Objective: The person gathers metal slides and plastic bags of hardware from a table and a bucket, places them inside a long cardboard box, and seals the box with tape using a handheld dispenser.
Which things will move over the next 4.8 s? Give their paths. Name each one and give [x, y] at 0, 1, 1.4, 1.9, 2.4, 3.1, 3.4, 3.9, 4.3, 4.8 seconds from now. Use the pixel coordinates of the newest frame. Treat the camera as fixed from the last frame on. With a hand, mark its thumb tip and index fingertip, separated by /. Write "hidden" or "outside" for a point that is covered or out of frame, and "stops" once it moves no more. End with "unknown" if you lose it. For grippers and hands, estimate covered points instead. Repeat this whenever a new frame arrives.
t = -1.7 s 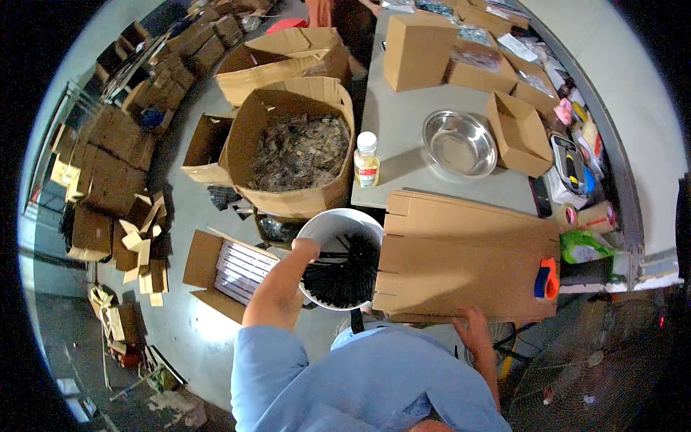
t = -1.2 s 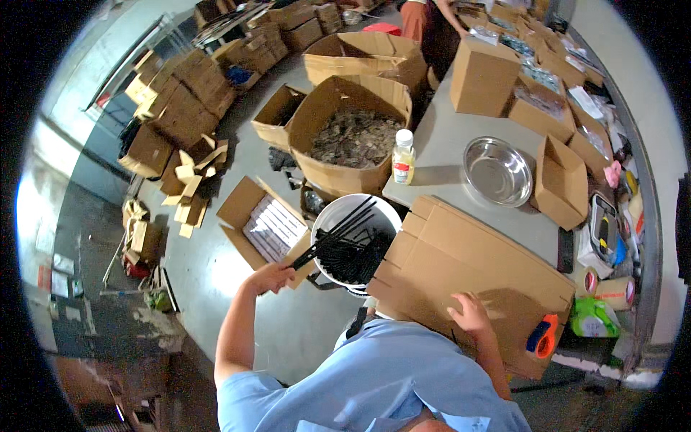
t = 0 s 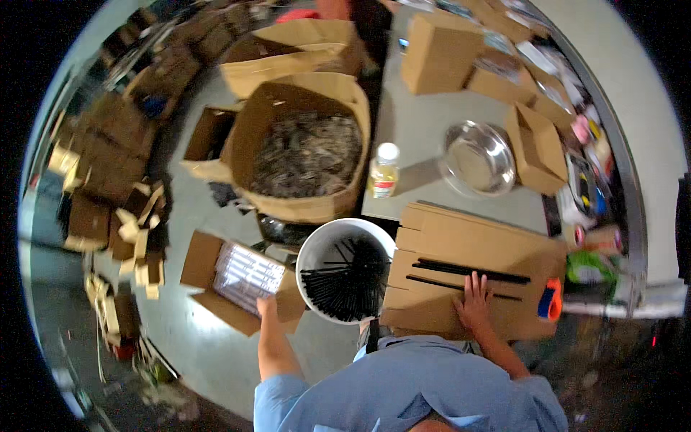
bunch of black rods: [469, 275] [475, 269] [488, 273] [491, 272] [480, 276] stops
white metal drawer slide: hidden [299, 252] [463, 262] [455, 255] [439, 265] stops
orange and blue tape dispenser: [551, 300] [551, 300] [551, 300] [551, 300] [550, 270] [531, 214] stops
plastic bag of black casters: hidden hidden hidden hidden hidden hidden hidden [538, 195] [546, 179] [585, 203]
plastic bag of black casters: hidden hidden hidden hidden hidden hidden hidden [471, 150] [471, 150] [456, 143]
left hand: [272, 294]/[265, 297] [307, 295]/[297, 287] [425, 267]/[430, 254] [413, 262]/[419, 249] [419, 265]/[424, 251] [338, 179]/[333, 171] [417, 204]/[417, 190] outside/[582, 420] [526, 265]/[530, 249] [446, 151]/[447, 134]
right hand: [455, 300]/[469, 278] [486, 281]/[504, 266] [501, 284]/[523, 266] [509, 288]/[523, 274] [536, 282]/[538, 278] [522, 283]/[532, 278] [513, 300]/[524, 298] [510, 277]/[524, 271] [472, 192]/[475, 179] [518, 236]/[525, 237]

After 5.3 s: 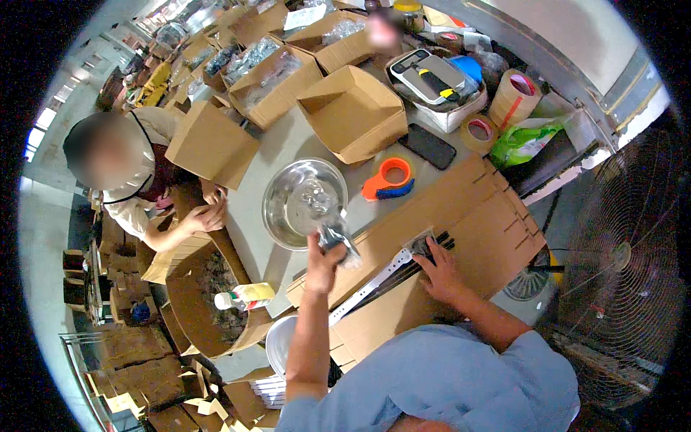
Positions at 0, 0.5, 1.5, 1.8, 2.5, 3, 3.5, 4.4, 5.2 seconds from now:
plastic bag of black casters: [423, 246] [457, 255] [447, 245] stops
plastic bag of black casters: [336, 240] [425, 250] [422, 254] stops
clear bag of metal hinges: [314, 199] [314, 199] [325, 209] [375, 269] [401, 314] [412, 297] [410, 299] hidden [407, 302]
clear bag of black and grey fittings: hidden hidden hidden hidden hidden [311, 232] [311, 232] [431, 284] [478, 220]
left hand: [343, 247]/[327, 227] [405, 289]/[379, 262] [329, 223]/[320, 213] [391, 299]/[375, 274] [390, 325]/[378, 309] [407, 315]/[398, 295] [354, 235]/[344, 220] [405, 302]/[411, 303] [389, 351]/[391, 310]
right hand: [423, 276]/[419, 257] [448, 238]/[450, 224] [425, 237]/[425, 226] [382, 279]/[366, 274] [421, 311]/[402, 296] [423, 297]/[421, 276] [430, 296]/[433, 276] [428, 273]/[431, 251] [451, 228]/[445, 209]

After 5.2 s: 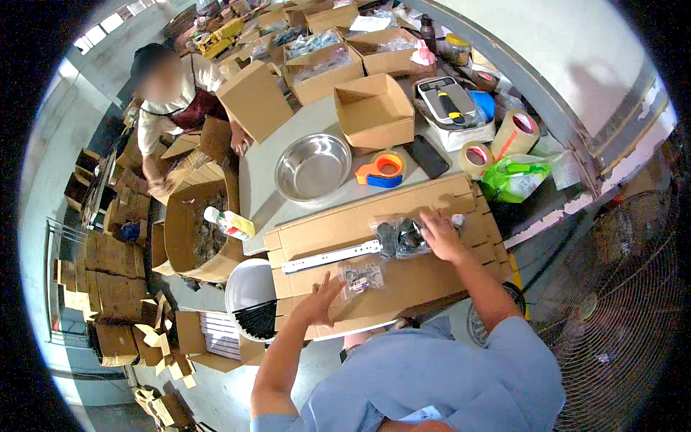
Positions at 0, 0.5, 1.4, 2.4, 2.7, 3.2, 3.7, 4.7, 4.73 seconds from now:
plastic bag of black casters: [410, 238] [410, 238] [414, 259] [410, 248] [406, 238] [413, 241] [419, 244] stops
clear bag of metal hinges: [362, 279] [362, 279] [362, 279] [362, 279] [362, 279] [362, 279] [347, 275] [365, 271] [364, 271]
left hand: [332, 324]/[347, 284] [332, 325]/[349, 284] [337, 329]/[354, 287] [340, 330]/[354, 288] [341, 329]/[356, 288] [338, 324]/[351, 284] [336, 293]/[333, 278] [314, 256]/[310, 242] [316, 256]/[312, 242]
right hand: [425, 231]/[425, 213] [411, 237]/[413, 211] [412, 238]/[409, 228] [409, 261]/[407, 243] [403, 256]/[399, 220] [396, 261]/[382, 233] [370, 290]/[361, 276] [387, 288]/[382, 279] [387, 288]/[381, 280]

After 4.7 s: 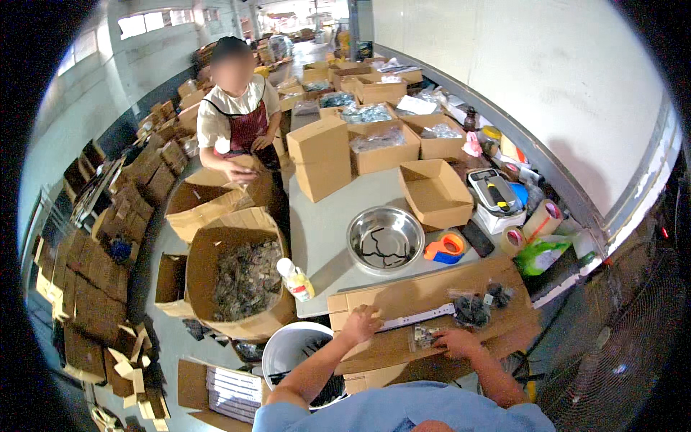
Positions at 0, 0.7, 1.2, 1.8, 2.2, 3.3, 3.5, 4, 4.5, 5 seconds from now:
clear bag of metal hinges: [425, 337] [443, 330] stops
bunch of black curved handles: [384, 247] [391, 247] [390, 248] [398, 259] [411, 335] [429, 333] [422, 334] [420, 337] [425, 347] [496, 300]
left hand: [381, 322]/[376, 309] [371, 255]/[378, 239] [379, 266]/[374, 245] [401, 273]/[405, 263] [423, 337]/[424, 335] [419, 333]/[420, 331] [407, 328]/[410, 320] [414, 330]/[415, 317] [412, 323]/[423, 340] [406, 362]/[405, 335]
right hand: [443, 352]/[436, 345] [443, 357]/[432, 352] [435, 362]/[425, 356] [433, 362]/[427, 352] [432, 316]/[427, 320] [447, 300]/[439, 306] [453, 301]/[443, 312] [422, 322]/[423, 321] [429, 320]/[417, 323] [494, 286]/[486, 297]

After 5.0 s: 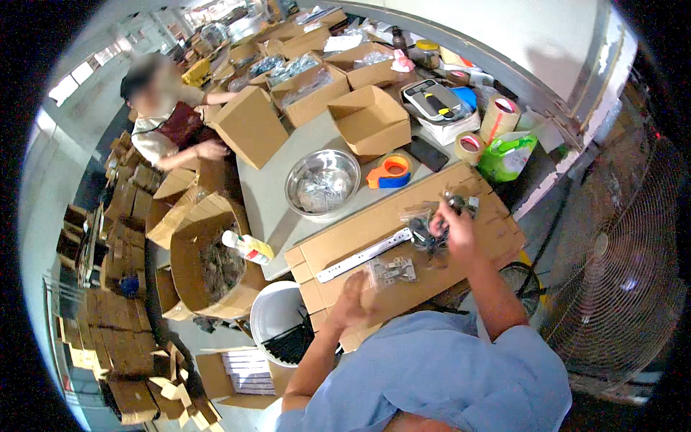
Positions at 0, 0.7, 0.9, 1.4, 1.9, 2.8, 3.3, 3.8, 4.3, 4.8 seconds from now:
bunch of black curved handles: [445, 218] [431, 225] [432, 224] [434, 222] [436, 221] [436, 221] [436, 221] [436, 221] hidden hidden
stainless steel bowl: [323, 184] [323, 184] [323, 184] [331, 192] [348, 234] [329, 227] [323, 177] stops
bunch of clear bags of silver hardware: [322, 191] [322, 191] [322, 191] [331, 196] [363, 251] [363, 266] [371, 261] [379, 264] stops
left hand: [375, 301]/[368, 274] [397, 289]/[405, 256] [402, 287]/[406, 257] [412, 285]/[415, 264] [415, 281]/[403, 265] [407, 287]/[392, 263] [358, 261]/[350, 249] [344, 281]/[341, 271] [383, 273]/[373, 254] [387, 321]/[387, 279]
right hand: [444, 203]/[439, 216] [429, 235]/[421, 216] [373, 211]/[372, 203] [367, 203]/[363, 201] [399, 229]/[389, 210] [375, 214]/[367, 199] [350, 185]/[354, 188] [418, 263]/[419, 251] [400, 227]/[403, 222] [402, 214]/[398, 194]

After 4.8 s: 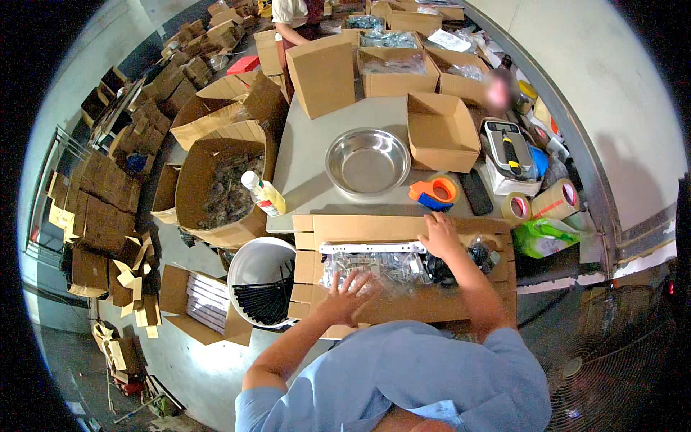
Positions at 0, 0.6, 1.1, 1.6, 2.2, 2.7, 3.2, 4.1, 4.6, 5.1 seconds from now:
orange and blue tape dispenser: [434, 193] [434, 193] [434, 193] [434, 193] [453, 186] [477, 262] [469, 314] [388, 271] [372, 280] [385, 317]
left hand: [358, 326]/[378, 289] [358, 270]/[360, 250] [391, 299]/[398, 255] [398, 295]/[410, 264] [445, 294]/[456, 275] [446, 292]/[456, 271] [448, 291]/[455, 269] [352, 288]/[361, 268] [353, 286]/[357, 270] [377, 282]/[379, 257]
right hand: [423, 236]/[429, 215] [434, 279]/[429, 249] [420, 298]/[423, 259] [451, 290]/[450, 253] [455, 214]/[450, 184] [469, 250]/[471, 252] [465, 312]/[465, 296] [376, 258]/[375, 257] [365, 269]/[369, 260] [375, 298]/[381, 291]

